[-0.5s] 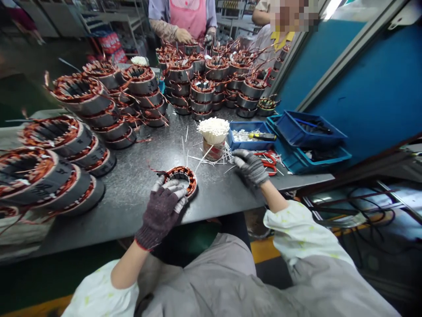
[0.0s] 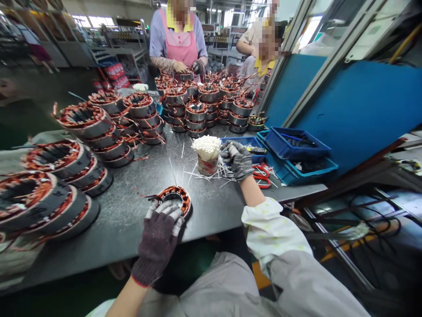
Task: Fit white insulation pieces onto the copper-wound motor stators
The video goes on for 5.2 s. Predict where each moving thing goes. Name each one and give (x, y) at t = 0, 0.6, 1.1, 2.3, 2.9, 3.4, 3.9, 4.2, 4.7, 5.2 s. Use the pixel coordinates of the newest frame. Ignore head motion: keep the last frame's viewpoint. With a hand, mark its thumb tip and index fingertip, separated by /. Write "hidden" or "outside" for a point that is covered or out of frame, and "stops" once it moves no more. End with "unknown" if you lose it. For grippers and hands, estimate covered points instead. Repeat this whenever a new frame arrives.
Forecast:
copper-wound motor stator: (173, 203) (175, 205) (176, 203) (175, 204) (174, 203) (174, 203) (182, 209) (184, 209) (178, 203) (181, 204)
red-handled scissors: (260, 176) (260, 176) (260, 176) (260, 176) (260, 176) (260, 176) (260, 176) (257, 176) (252, 176) (278, 168)
white insulation strip: (192, 174) (192, 176) (193, 174) (191, 178) (194, 175) (196, 175) (207, 189) stops
white insulation strip: hidden (196, 228) (193, 225) (189, 214) (189, 213) (190, 212) (182, 206) (178, 203) (171, 197) (177, 200)
left hand: (179, 221)/(183, 214) (179, 220)/(183, 211) (181, 220)/(184, 211) (185, 218)/(187, 207) (185, 219)/(187, 208) (181, 218)/(182, 212) (187, 229)/(190, 224) (188, 224)/(189, 220) (171, 219)/(173, 209) (175, 215)/(177, 214)
right hand: (229, 141)/(224, 143) (215, 252)/(208, 259) (206, 239)/(201, 246) (191, 215)/(192, 216) (187, 216)/(189, 219) (190, 214)/(190, 219) (192, 210)/(188, 213) (238, 175)/(234, 177) (253, 183)/(253, 173) (261, 174)/(263, 176)

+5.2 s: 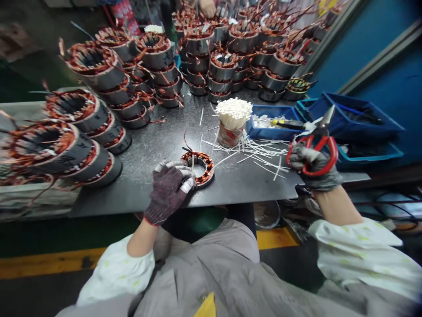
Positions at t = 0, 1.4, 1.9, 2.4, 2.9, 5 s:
copper-wound motor stator: (196, 169) (192, 172) (194, 172) (194, 172) (193, 172) (139, 154)
red-handled scissors: (316, 144) (230, 173) (225, 186) (242, 177) (256, 170) (262, 158)
left hand: (191, 179)/(192, 179) (190, 184)/(191, 181) (176, 178)/(182, 175) (167, 181)/(171, 174) (192, 191)/(193, 175) (48, 134)/(69, 117)
right hand: (292, 148)/(294, 152) (225, 175)/(233, 168) (222, 195)/(226, 179) unknown

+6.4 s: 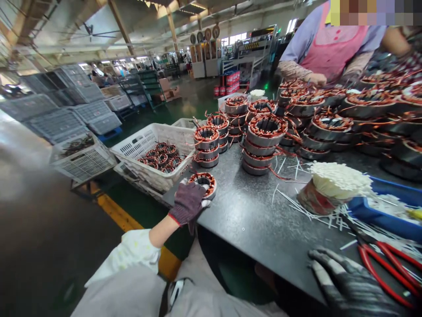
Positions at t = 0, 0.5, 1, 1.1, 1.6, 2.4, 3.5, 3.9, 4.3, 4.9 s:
copper-wound motor stator: (202, 186) (198, 177) (195, 169) stops
copper-wound motor stator: (266, 129) (267, 126) (261, 169) (259, 204) (270, 214) (274, 215) stops
white insulation strip: hidden hidden hidden hidden hidden hidden (374, 196) (313, 236) (293, 255) (279, 228)
left hand: (210, 199)/(206, 186) (266, 140)/(265, 121) (275, 191)/(262, 181) (268, 225)/(261, 213) (264, 213)/(263, 215) (260, 245)/(264, 242) (267, 232)/(277, 229) (269, 230)/(279, 223) (272, 231)/(277, 223) (274, 223)/(272, 202)
right hand: (319, 272)/(311, 253) (314, 262)/(309, 248) (317, 256)/(311, 248) (317, 257)/(312, 249) (279, 224)/(285, 210) (317, 229)/(312, 219) (392, 193)/(384, 195) (343, 286)/(341, 286) (313, 302)/(312, 303) (290, 245)/(289, 247)

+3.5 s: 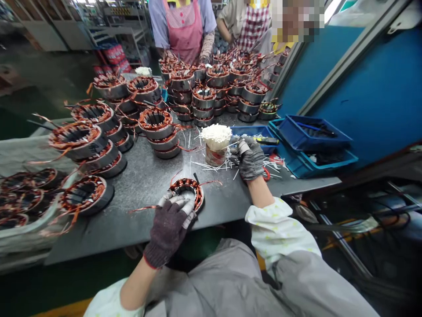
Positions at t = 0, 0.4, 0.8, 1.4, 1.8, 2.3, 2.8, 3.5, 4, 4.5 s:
copper-wound motor stator: (185, 195) (188, 192) (187, 192) (186, 193) (186, 193) (186, 193) (186, 194) (184, 193) (185, 195) (194, 200)
white insulation strip: (232, 144) (211, 194) (209, 216) (195, 202) (199, 204) (200, 205) (200, 207) (207, 212) (213, 216) (208, 213)
left hand: (189, 212)/(195, 203) (191, 208)/(196, 197) (192, 207)/(195, 197) (192, 200)/(184, 184) (194, 203)/(196, 196) (196, 207)/(198, 198) (196, 209)/(198, 199) (195, 212)/(199, 203) (195, 211)/(197, 203) (198, 215)/(199, 210)
right hand: (236, 139)/(236, 142) (232, 215)/(231, 216) (227, 237)/(226, 240) (205, 210)/(207, 210) (203, 202)/(206, 204) (203, 204)/(203, 205) (202, 205)/(203, 206) (199, 207)/(195, 205) (211, 203)/(212, 208) (210, 205)/(209, 211)

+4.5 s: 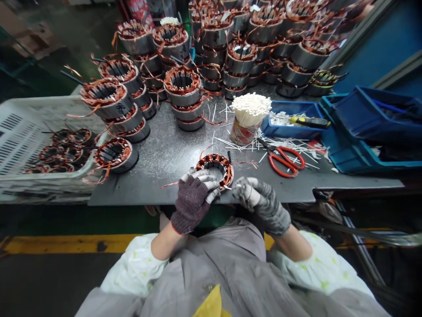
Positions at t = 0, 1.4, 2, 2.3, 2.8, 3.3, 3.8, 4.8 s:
copper-wound motor stator: (214, 173) (206, 169) (207, 165) (208, 164) (207, 165) (207, 165) (206, 166) (204, 167)
white insulation strip: (228, 188) (210, 144) (212, 140) (213, 140) (212, 141) (211, 140) (211, 140) (203, 131)
white insulation strip: hidden hidden (241, 172) (223, 189) (219, 178) (229, 177) (239, 176) (232, 142)
left hand: (216, 188)/(218, 184) (208, 188)/(216, 183) (210, 180)/(213, 173) (211, 179)/(214, 174) (213, 177)/(217, 172) (216, 182)/(220, 173) (197, 185)/(204, 172) (209, 184)/(216, 178)
right hand: (233, 180)/(229, 186) (262, 110)/(262, 110) (260, 204)/(255, 203) (236, 210)/(234, 214) (222, 181)/(222, 182) (218, 178)/(219, 180) (224, 180)/(215, 167) (283, 106)/(277, 108)

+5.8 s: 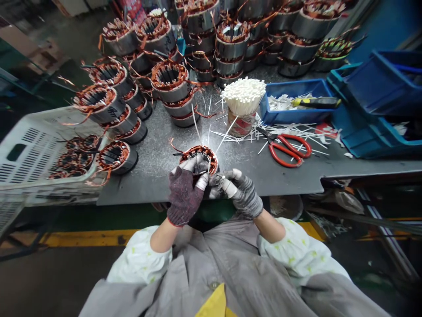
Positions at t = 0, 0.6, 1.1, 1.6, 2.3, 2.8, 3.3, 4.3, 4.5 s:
red-handled scissors: (285, 148) (285, 148) (285, 148) (285, 148) (285, 148) (285, 148) (296, 138) (234, 163) (242, 169)
white insulation strip: (196, 125) (196, 123) (195, 124) (193, 120) (200, 126) (205, 130) hidden hidden hidden
white insulation strip: (226, 134) (225, 135) (225, 135) (223, 135) (232, 147) (240, 152) (231, 148) hidden hidden
white insulation strip: (208, 170) (212, 175) (214, 184) (226, 187) (213, 172) (204, 161) (199, 161) (195, 166) hidden
left hand: (204, 174)/(202, 161) (207, 177)/(208, 172) (207, 177)/(208, 172) (205, 178)/(207, 171) (201, 183)/(207, 180) (203, 177)/(203, 177) (201, 175)/(202, 175) (197, 179)/(197, 179) (190, 178)/(194, 172)
right hand: (218, 179)/(216, 180) (214, 176)/(212, 176) (227, 156)/(223, 167) (244, 147)/(229, 156) (203, 176)/(199, 181) (267, 132)/(263, 135) (284, 148)/(291, 143) (225, 169)/(237, 157) (231, 175)/(243, 160)

